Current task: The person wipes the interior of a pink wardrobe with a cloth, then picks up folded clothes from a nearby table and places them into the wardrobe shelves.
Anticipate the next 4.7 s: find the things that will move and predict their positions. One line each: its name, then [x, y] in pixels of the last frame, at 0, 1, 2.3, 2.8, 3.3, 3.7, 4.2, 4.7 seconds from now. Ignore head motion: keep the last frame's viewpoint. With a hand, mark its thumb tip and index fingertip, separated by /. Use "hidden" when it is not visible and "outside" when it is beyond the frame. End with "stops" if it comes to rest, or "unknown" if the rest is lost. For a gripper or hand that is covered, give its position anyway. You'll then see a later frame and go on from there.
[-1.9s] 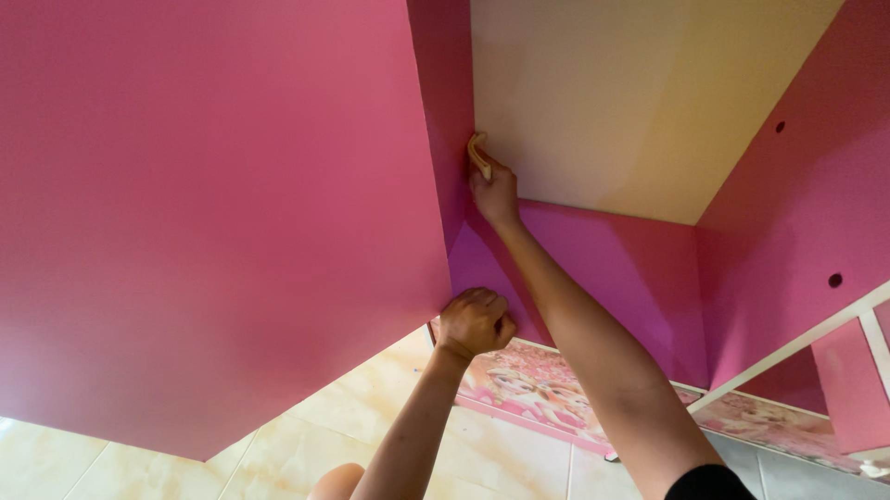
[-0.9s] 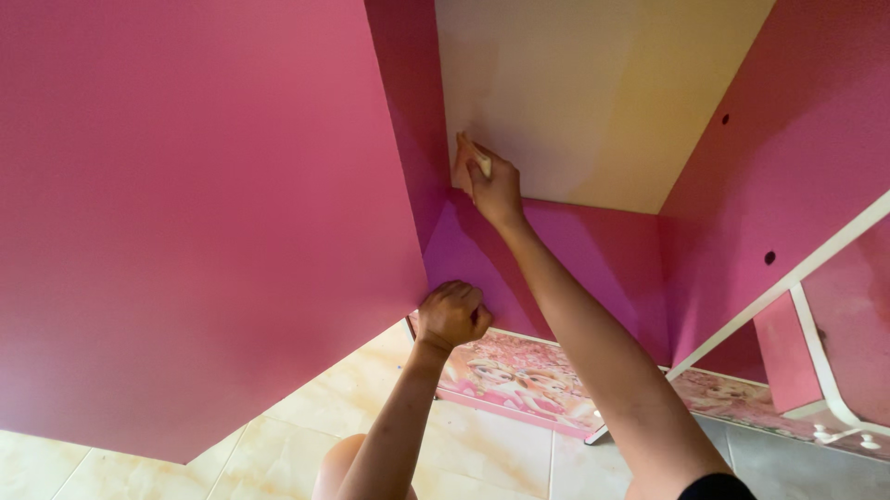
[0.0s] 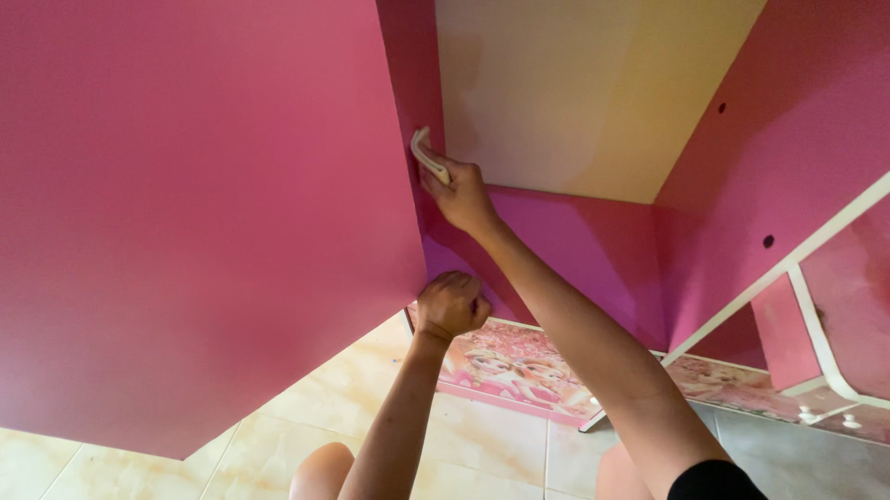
folded yellow cloth: [428, 157] [457, 127] [481, 144] [439, 108] [447, 205] [501, 232] [531, 316] [474, 247]
left hand: [476, 292]/[469, 297] [475, 292]/[468, 297] [476, 293]/[469, 299] [476, 294]/[469, 298] [479, 293]/[472, 297] [477, 297]/[471, 302] [473, 299]/[467, 305] [464, 318]/[464, 311]
right hand: [423, 172]/[415, 143] [458, 123]/[457, 106] [484, 145]/[481, 129] [439, 127]/[434, 95] [447, 206]/[436, 187] [505, 257]/[489, 237] [550, 340]/[522, 319] [478, 277]/[455, 263]

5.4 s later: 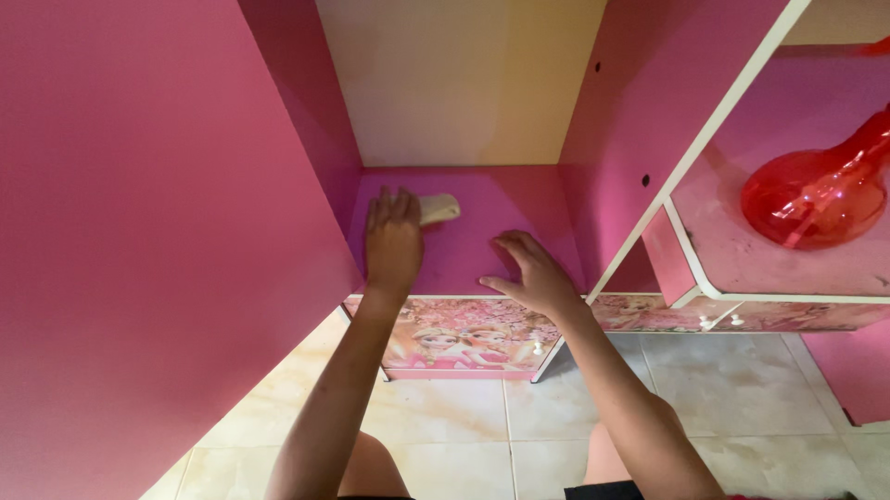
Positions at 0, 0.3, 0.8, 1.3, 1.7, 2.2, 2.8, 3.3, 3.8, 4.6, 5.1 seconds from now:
folded yellow cloth: [432, 210] [409, 214] [420, 255] [570, 214] [638, 151] outside hidden hidden outside outside outside
red spray bottle: [820, 192] [820, 192] [820, 192] [820, 192] [727, 203] [871, 191] hidden hidden hidden outside outside
left hand: [427, 219]/[410, 196] [396, 231]/[403, 203] [396, 273]/[412, 244] [533, 247]/[544, 223] [577, 225]/[591, 211] [697, 288]/[705, 263] outside outside outside outside outside
right hand: [479, 283]/[490, 239] [488, 273]/[496, 259] [518, 318]/[512, 297] outside [713, 190]/[748, 169] [840, 162]/[862, 156] outside unknown

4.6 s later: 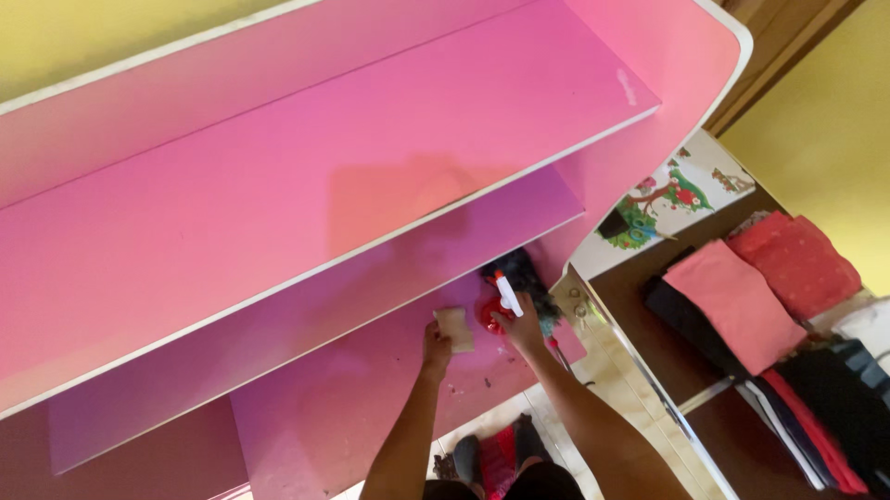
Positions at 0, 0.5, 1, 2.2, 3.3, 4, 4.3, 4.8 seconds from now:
folded yellow cloth: [453, 329] [464, 336] [483, 323] stops
red spray bottle: [496, 308] [506, 309] [530, 301] stops
left hand: [451, 334]/[441, 312] [461, 367]/[448, 333] [532, 378]/[533, 366] [691, 474]/[695, 475] [785, 467]/[788, 462] outside/[512, 490] outside outside
right hand: [492, 314]/[505, 298] [502, 322]/[517, 291] [587, 365]/[584, 358] outside [827, 492]/[809, 481] [574, 443]/[561, 418] [479, 494]/[469, 481] outside

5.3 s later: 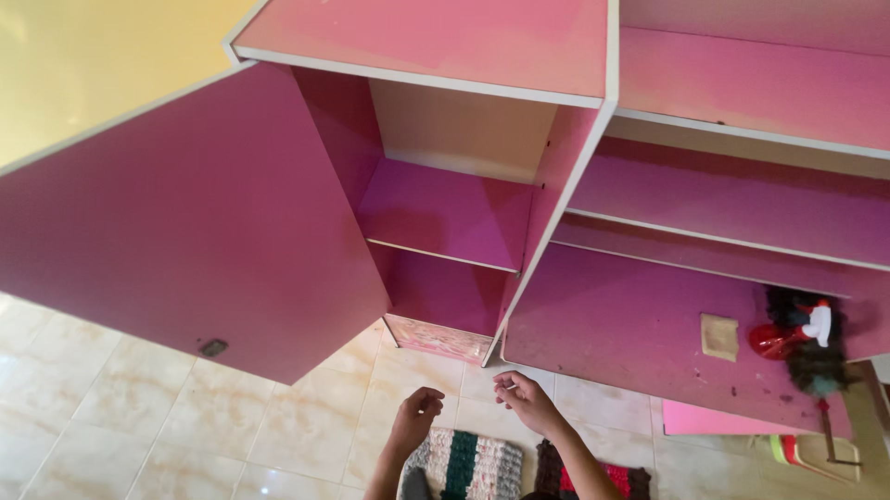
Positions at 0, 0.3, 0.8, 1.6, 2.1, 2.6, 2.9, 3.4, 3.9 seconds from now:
small cabinet door with cartoon print: [438, 340] [438, 340] [438, 340] [429, 338] [427, 351] [402, 374] [382, 387] [356, 377] [352, 366]
left hand: [436, 403]/[440, 399] [421, 390]/[425, 384] [457, 354]/[456, 354] [477, 363]/[474, 358] [465, 380]/[460, 384] [389, 376]/[393, 375] [380, 398]/[381, 384] [367, 381]/[352, 361] [349, 366]/[342, 343]
right hand: [500, 391]/[496, 385] [469, 378]/[468, 376] [480, 350]/[482, 339] [475, 350]/[472, 333] [472, 347]/[473, 329] [464, 346]/[475, 327] stops

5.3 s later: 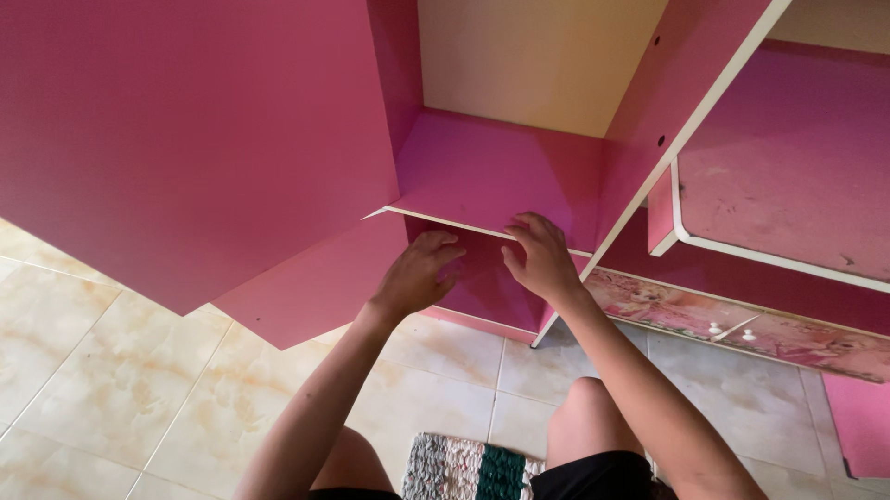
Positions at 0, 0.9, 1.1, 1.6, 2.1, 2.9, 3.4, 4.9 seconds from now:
large pink wardrobe door: [195, 132] [188, 109] [186, 111] [169, 108] [228, 96] stops
left hand: [453, 273]/[459, 251] [166, 219]/[106, 203] [166, 210]/[107, 189] [215, 222]/[159, 201] [389, 224]/[376, 192] [417, 220]/[401, 190] [492, 244]/[480, 227] unknown
right hand: [504, 250]/[506, 230] [496, 256]/[499, 224] [495, 258]/[499, 226] [494, 262]/[499, 229] [502, 263]/[501, 236] [533, 271]/[544, 241] [535, 259]/[545, 239] unknown

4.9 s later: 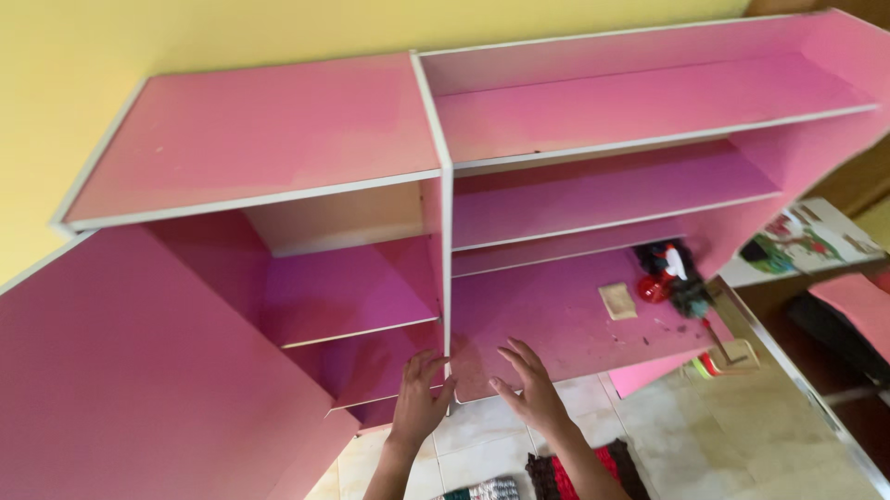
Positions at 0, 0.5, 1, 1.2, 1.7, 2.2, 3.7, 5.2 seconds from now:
stack of folded clothes with blue jeans on top: hidden outside outside outside outside outside outside [723, 393]
left hand: [452, 379]/[444, 360] [553, 409]/[558, 389] [751, 468]/[762, 457] [836, 496]/[848, 487] outside outside outside [694, 402]/[668, 383]
right hand: [492, 381]/[500, 351] [597, 425]/[616, 399] outside outside outside outside outside [760, 373]/[734, 360]

